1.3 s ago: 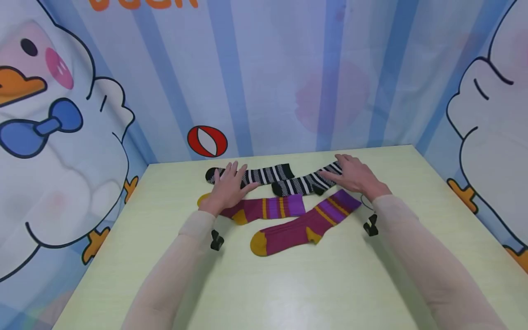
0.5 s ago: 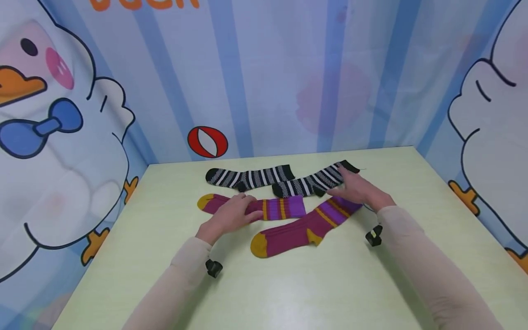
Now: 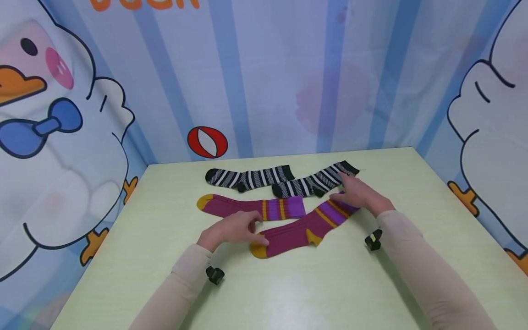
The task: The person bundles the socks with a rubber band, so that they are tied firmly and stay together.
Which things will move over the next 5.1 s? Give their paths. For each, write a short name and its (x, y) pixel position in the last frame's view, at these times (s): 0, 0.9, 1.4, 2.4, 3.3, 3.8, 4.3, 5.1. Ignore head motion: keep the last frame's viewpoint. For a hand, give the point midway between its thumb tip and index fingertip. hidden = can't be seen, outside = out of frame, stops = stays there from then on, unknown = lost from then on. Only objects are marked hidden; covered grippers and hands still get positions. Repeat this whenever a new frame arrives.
magenta sock with purple and yellow stripes: (309, 227) (307, 227) (302, 228) (294, 235) stops
left hand: (265, 228) (261, 231) (254, 223) (242, 224) (239, 227) (237, 225) (216, 201) (207, 193)
right hand: (328, 182) (328, 193) (329, 200) (328, 214) (324, 212) (322, 210) (301, 201) (296, 202)

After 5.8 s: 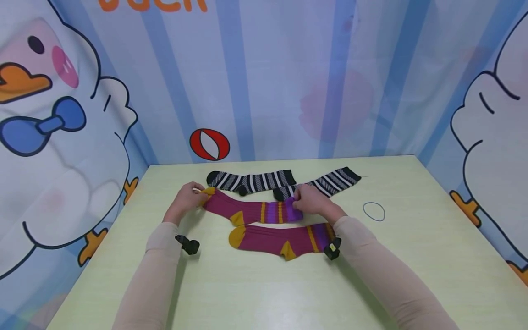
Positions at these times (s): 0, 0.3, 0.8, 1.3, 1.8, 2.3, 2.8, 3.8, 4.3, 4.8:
magenta sock with purple and yellow stripes: (251, 211) (251, 210) (255, 206) (267, 201) (281, 207) (290, 223) (296, 235) (293, 241) stops
left hand: (210, 190) (211, 184) (212, 184) (223, 186) (233, 193) (239, 204) (246, 217) (244, 224) stops
right hand: (293, 200) (292, 191) (297, 190) (310, 187) (325, 192) (337, 204) (340, 215) (338, 225) stops

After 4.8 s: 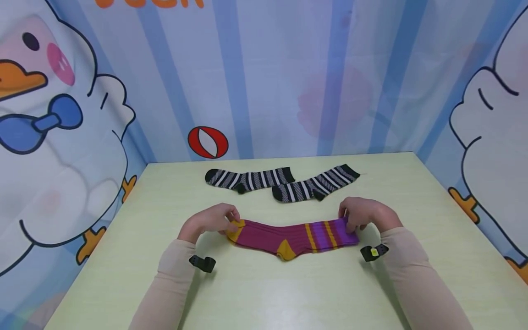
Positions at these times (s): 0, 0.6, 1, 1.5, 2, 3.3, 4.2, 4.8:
magenta sock with purple and yellow stripes: (291, 239) (291, 239) (290, 234) (287, 225) stops
left hand: (240, 221) (237, 225) (237, 220) (235, 212) stops
right hand: (337, 222) (334, 218) (333, 212) (331, 203) (329, 200) (330, 204) stops

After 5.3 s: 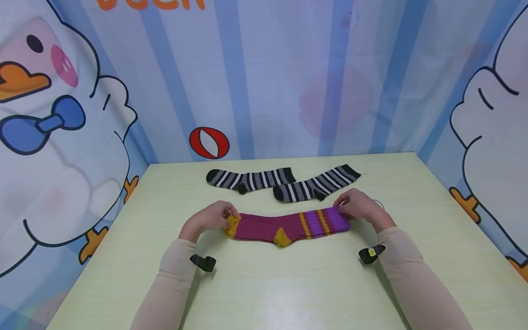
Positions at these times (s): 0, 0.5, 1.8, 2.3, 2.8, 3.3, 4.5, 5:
left hand: (235, 218) (236, 221) (235, 219) (238, 213) (269, 193) (271, 188) (282, 187) (283, 185)
right hand: (330, 205) (330, 205) (331, 205) (334, 200) (344, 177) (349, 169) stops

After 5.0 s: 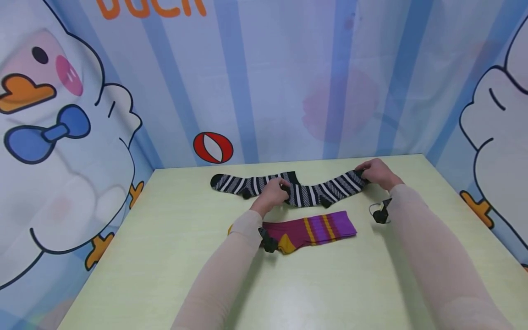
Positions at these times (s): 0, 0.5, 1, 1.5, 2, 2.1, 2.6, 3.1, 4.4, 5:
black and white striped sock: (322, 193) (319, 193) (310, 192) (303, 197) (298, 215) (296, 217) (293, 228) stops
left hand: (287, 189) (284, 185) (270, 182) (260, 183) (255, 196) (254, 198) (250, 207) (251, 210) (248, 216) (248, 218)
right hand: (353, 172) (351, 171) (343, 170) (341, 177) (337, 193) (336, 195) (332, 205) (333, 210) (335, 218) (336, 220)

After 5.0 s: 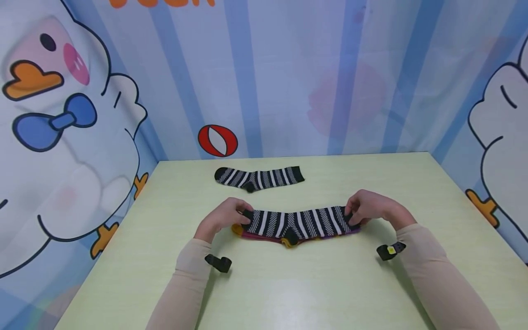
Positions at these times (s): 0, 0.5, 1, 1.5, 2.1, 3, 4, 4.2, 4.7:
left hand: (252, 212) (252, 215) (252, 216) (253, 218) (254, 218) (249, 201) (226, 183) (223, 180) (219, 175)
right hand: (340, 216) (340, 216) (340, 216) (339, 216) (339, 216) (317, 195) (293, 182) (297, 178) (294, 175)

